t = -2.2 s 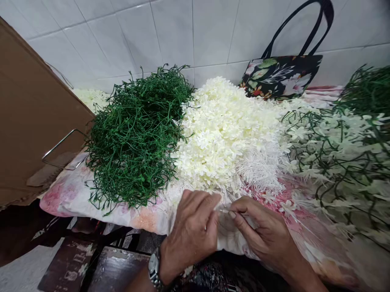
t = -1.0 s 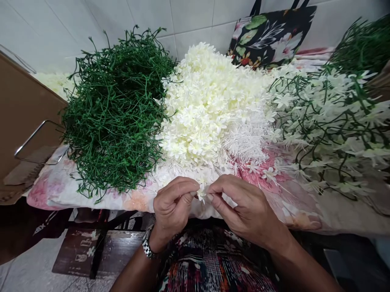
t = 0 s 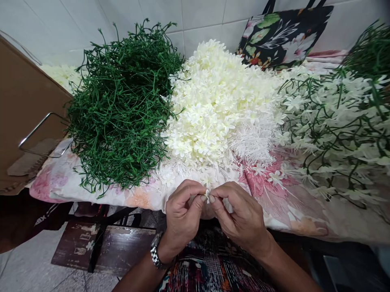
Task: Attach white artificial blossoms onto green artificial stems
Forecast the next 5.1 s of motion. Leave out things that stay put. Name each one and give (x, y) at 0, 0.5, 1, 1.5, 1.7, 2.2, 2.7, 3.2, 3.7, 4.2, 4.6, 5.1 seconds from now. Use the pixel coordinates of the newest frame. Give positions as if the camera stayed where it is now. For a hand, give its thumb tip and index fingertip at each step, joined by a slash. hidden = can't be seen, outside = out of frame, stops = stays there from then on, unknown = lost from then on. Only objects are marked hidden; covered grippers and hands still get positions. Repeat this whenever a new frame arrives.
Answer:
white artificial blossom: (208, 195) (207, 198) (217, 188) (218, 187) (218, 186) (218, 186) (225, 191) (226, 196) (209, 213) (224, 211) (215, 212) (213, 205)
green artificial stem: hidden hidden hidden (189, 197) (173, 179) (189, 186) (208, 195) (209, 188) (207, 198) (205, 207) (209, 212) (208, 206)
left hand: (205, 194)/(211, 196) (204, 196)/(210, 200) (123, 170)/(125, 158) (176, 196)/(188, 189) (193, 206)/(204, 198) (193, 212)/(210, 210) (210, 224)/(218, 227) (199, 238)/(219, 226) (201, 206)/(214, 215) (202, 205)/(210, 210) (205, 211)/(214, 211) (207, 205)/(215, 210)
right hand: (214, 195)/(211, 200) (210, 202)/(206, 194) (221, 193)/(218, 192) (221, 190)/(217, 189) (221, 189)/(219, 190) (222, 188)/(219, 190) (230, 190)/(229, 192) (232, 195)/(232, 201) (222, 212)/(219, 224) (229, 209)/(228, 216) (222, 212)/(220, 218) (219, 204)/(219, 212)

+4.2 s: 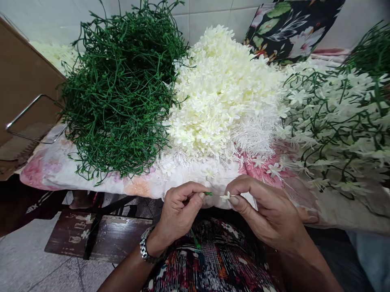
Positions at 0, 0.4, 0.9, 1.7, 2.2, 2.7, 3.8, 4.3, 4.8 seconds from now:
white artificial blossom: (226, 197) (217, 198) (214, 192) (209, 187) (209, 186) (208, 184) (213, 191) (212, 194) (210, 193)
right hand: (231, 196)/(230, 202) (224, 198)/(221, 204) (220, 192)/(220, 199) (212, 187)/(212, 192) (212, 186)/(212, 192) (211, 185)/(212, 191) (217, 191)/(215, 193) (217, 193)/(213, 196) (216, 192)/(209, 195)

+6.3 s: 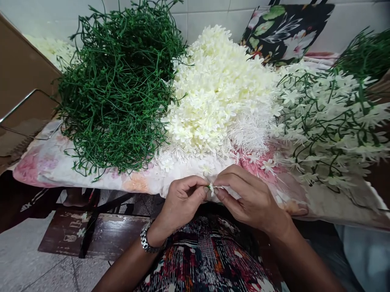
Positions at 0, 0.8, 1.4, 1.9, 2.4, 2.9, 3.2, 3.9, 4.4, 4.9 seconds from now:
white artificial blossom: (211, 188) (208, 184) (210, 186) (210, 185) (207, 186) (208, 184) (190, 177) (199, 192) (203, 199) (193, 184)
green artificial stem: (208, 187) (205, 186) (207, 187) (206, 186) (204, 185) (204, 183) (202, 193) (208, 197) (211, 196) (208, 183)
left hand: (206, 189)/(212, 194) (203, 186)/(205, 194) (204, 187)/(210, 195) (203, 187)/(206, 196) (202, 187)/(202, 197) (205, 185)/(204, 195) (194, 178)/(185, 183) (204, 192)/(200, 199) (213, 196)/(223, 200) (210, 183)/(209, 185)
right hand: (218, 187)/(215, 190) (217, 189)/(213, 187) (217, 186)/(212, 189) (215, 185)/(210, 187) (213, 186)/(207, 188) (214, 185)/(208, 186) (216, 203)/(210, 184) (220, 200)/(218, 198) (217, 193)/(209, 194) (278, 166)/(274, 163)

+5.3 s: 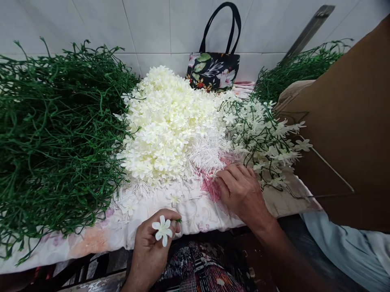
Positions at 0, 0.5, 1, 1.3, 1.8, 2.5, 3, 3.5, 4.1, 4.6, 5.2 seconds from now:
white artificial blossom: (163, 230) (169, 220) (163, 225) (167, 226) (171, 239) (179, 227) (180, 224) (181, 221) (181, 219) (175, 219) (174, 229)
green artificial stem: (177, 221) (185, 212) (179, 219) (182, 220) (180, 230) (172, 231) (172, 229) (173, 226) (174, 225) (168, 225) (166, 234)
white artificial blossom: (215, 176) (202, 208) (187, 223) (189, 225) (192, 225) (188, 219) (187, 215) (185, 211) (184, 211) (183, 214) (182, 217)
left hand: (177, 220)/(179, 223) (188, 218)/(188, 214) (181, 220)/(180, 224) (183, 222)/(181, 225) (182, 228)/(189, 232) (176, 230)/(187, 234) (175, 230)/(186, 230) (177, 227)/(185, 231) (176, 227)/(183, 230) (178, 224)/(184, 228) (167, 231)/(179, 226)
right hand: (220, 177)/(219, 183) (211, 209)/(207, 216) (193, 229)/(189, 228) (194, 224)/(187, 230) (198, 227)/(194, 235) (192, 219)/(190, 227) (191, 214)/(189, 224) (192, 214)/(188, 223) (193, 215)/(189, 225) (191, 215)/(187, 222) (186, 218)/(181, 226)

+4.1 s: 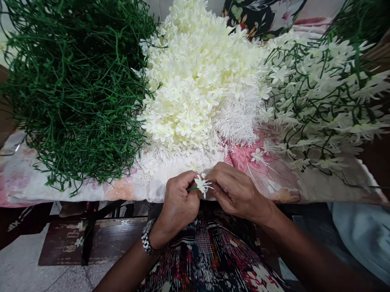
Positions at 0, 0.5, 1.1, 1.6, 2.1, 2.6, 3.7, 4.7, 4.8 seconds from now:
white artificial blossom: (200, 184) (195, 181) (194, 189) (195, 197) (200, 193) (171, 167) (200, 191) (188, 177) (186, 176)
green artificial stem: (193, 188) (188, 185) (186, 192) (188, 197) (191, 196) (180, 172) (204, 176) (181, 183) (179, 182)
white artificial blossom: (204, 178) (203, 178) (202, 181) (199, 182) (199, 179) (195, 171) (208, 176) (205, 179) (203, 180)
left hand: (195, 190)/(201, 193) (197, 187)/(203, 192) (186, 192)/(198, 190) (185, 193)/(197, 193) (187, 191)/(199, 191) (190, 176)/(185, 173) (192, 188)/(207, 181) (199, 181)/(203, 185) (200, 181)/(199, 185)
right hand: (214, 182)/(209, 190) (212, 181)/(207, 187) (207, 183)/(201, 190) (205, 182)/(199, 188) (204, 180)/(200, 187) (225, 179)/(222, 172) (217, 175)/(213, 182) (217, 181)/(211, 183) (217, 183)/(211, 183)

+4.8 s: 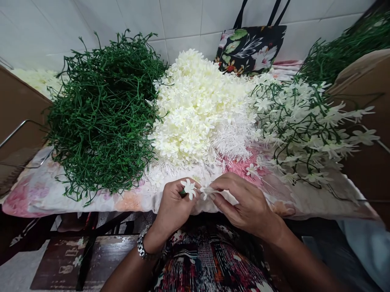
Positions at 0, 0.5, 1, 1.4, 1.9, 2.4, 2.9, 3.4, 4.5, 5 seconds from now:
white artificial blossom: (189, 188) (190, 188) (190, 187) (193, 188) (194, 186) (289, 153) (348, 92) (348, 92) hidden hidden
green artificial stem: (183, 193) (184, 193) (185, 193) (187, 194) (188, 191) (282, 148) (336, 111) (336, 111) hidden hidden
white artificial blossom: (205, 191) (203, 192) (206, 191) (205, 190) (204, 188) (298, 156) (360, 115) (360, 115) hidden hidden
left hand: (201, 191)/(201, 195) (204, 191)/(199, 198) (202, 193)/(197, 200) (200, 191)/(199, 198) (199, 188)/(194, 198) (196, 191)/(195, 175) (186, 188)/(194, 186) (171, 190)/(180, 188) (137, 163)/(140, 168) (134, 166)/(141, 175)
right hand: (215, 193)/(210, 192) (210, 192)/(206, 199) (204, 202)/(197, 183) (212, 191)/(205, 194) (208, 189)/(204, 193) (304, 144)/(298, 146) (349, 142)/(338, 129) (256, 171)/(252, 174) unknown

